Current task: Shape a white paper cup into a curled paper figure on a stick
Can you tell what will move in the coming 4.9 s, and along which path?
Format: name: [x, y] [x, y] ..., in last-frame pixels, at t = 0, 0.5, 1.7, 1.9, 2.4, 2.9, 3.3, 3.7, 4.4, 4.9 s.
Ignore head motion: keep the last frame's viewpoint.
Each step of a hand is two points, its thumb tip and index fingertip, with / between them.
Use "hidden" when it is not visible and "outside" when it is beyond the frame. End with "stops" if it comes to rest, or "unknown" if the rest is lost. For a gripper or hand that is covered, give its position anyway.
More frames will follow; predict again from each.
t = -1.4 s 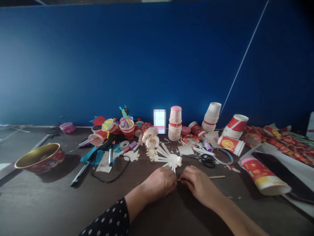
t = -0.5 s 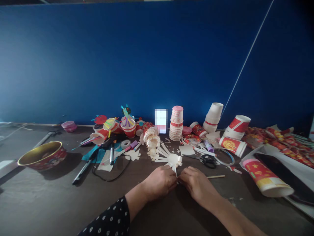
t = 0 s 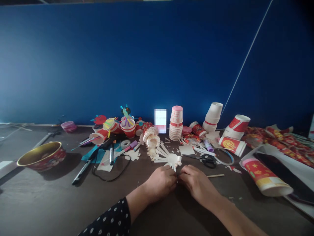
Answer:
left hand: [176, 181]/[173, 185] [175, 181]/[173, 186] [174, 183]/[176, 186] [175, 182]/[175, 186] [174, 184]/[177, 187] [173, 184]/[176, 187] [173, 185]/[177, 184] [173, 186]/[177, 187] [172, 181]/[179, 178] [177, 185]/[176, 188]
right hand: [180, 178]/[182, 186] [180, 179]/[180, 186] [183, 184]/[179, 188] [182, 184]/[178, 187] [182, 181]/[179, 187] [183, 181]/[181, 188] [182, 181]/[178, 186] [183, 180]/[178, 185] [182, 181]/[180, 188] [181, 182]/[179, 187]

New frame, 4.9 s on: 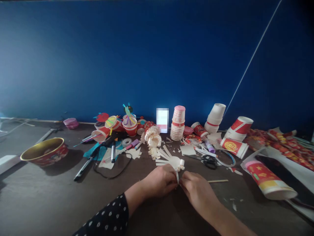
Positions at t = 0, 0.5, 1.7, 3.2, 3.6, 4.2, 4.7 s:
left hand: [178, 184]/[177, 188] [175, 183]/[177, 186] [170, 181]/[176, 181] [177, 181]/[178, 181] [178, 183]/[179, 184] [174, 181]/[181, 184] [173, 180]/[179, 178]
right hand: [181, 182]/[179, 187] [186, 181]/[182, 188] [185, 183]/[179, 185] [186, 178]/[178, 180] [186, 178]/[182, 183] [186, 181]/[181, 184] [185, 182]/[182, 186]

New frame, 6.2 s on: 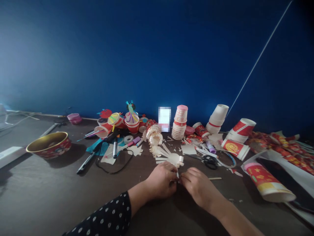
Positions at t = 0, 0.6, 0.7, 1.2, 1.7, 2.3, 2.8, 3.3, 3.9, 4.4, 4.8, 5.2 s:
left hand: [174, 184]/[177, 184] [175, 182]/[178, 184] [175, 181]/[178, 184] [174, 179]/[177, 182] [175, 180]/[178, 184] [173, 182]/[178, 184] [174, 180]/[177, 183] [175, 179]/[177, 182] [174, 179]/[177, 182] [173, 182]/[178, 181] [174, 177]/[176, 181] [170, 179]/[176, 175]

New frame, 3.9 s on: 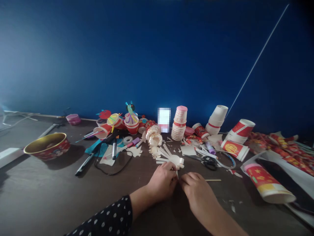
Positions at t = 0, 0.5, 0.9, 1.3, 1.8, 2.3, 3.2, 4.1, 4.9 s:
left hand: [174, 180]/[176, 183] [172, 184]/[177, 183] [174, 179]/[176, 182] [170, 181]/[176, 177] [174, 178]/[176, 181] [176, 175]/[173, 181] [175, 174]/[173, 179] [175, 177]/[176, 175] [174, 178]/[174, 178]
right hand: [184, 184]/[180, 188] [184, 185]/[179, 187] [184, 183]/[178, 185] [182, 183]/[177, 182] [183, 183]/[178, 180] [186, 186]/[178, 184] [183, 182]/[177, 181] stops

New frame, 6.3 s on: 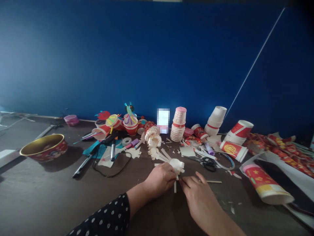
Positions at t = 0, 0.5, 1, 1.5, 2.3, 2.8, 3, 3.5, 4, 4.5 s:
left hand: [176, 179]/[175, 183] [176, 178]/[175, 183] [177, 179]/[177, 183] [176, 175]/[174, 181] [174, 176]/[175, 181] [174, 175]/[174, 180] [175, 175]/[174, 180] [178, 173]/[175, 178] stops
right hand: [187, 189]/[177, 184] [187, 189]/[178, 186] [187, 186]/[177, 181] [194, 186]/[182, 181] [192, 185]/[183, 177] [193, 185]/[182, 176] [192, 184]/[182, 175] [191, 184]/[182, 178] [192, 183]/[182, 178] [190, 174]/[186, 177]

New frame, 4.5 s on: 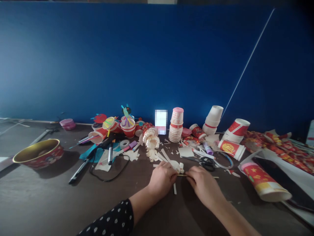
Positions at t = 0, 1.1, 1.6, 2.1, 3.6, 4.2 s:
thin wooden stick: [215, 177] [196, 178] [224, 179] [216, 180] [215, 181] [219, 180]
left hand: [176, 174]/[175, 179] [175, 174]/[176, 177] [175, 173]/[175, 178] [175, 172]/[176, 176] [175, 172]/[175, 174] [180, 192]/[177, 188]
right hand: [189, 175]/[185, 178] [205, 175]/[202, 180] [197, 179]/[192, 184] [188, 182]/[184, 188] [186, 182]/[183, 189] [190, 182]/[188, 188]

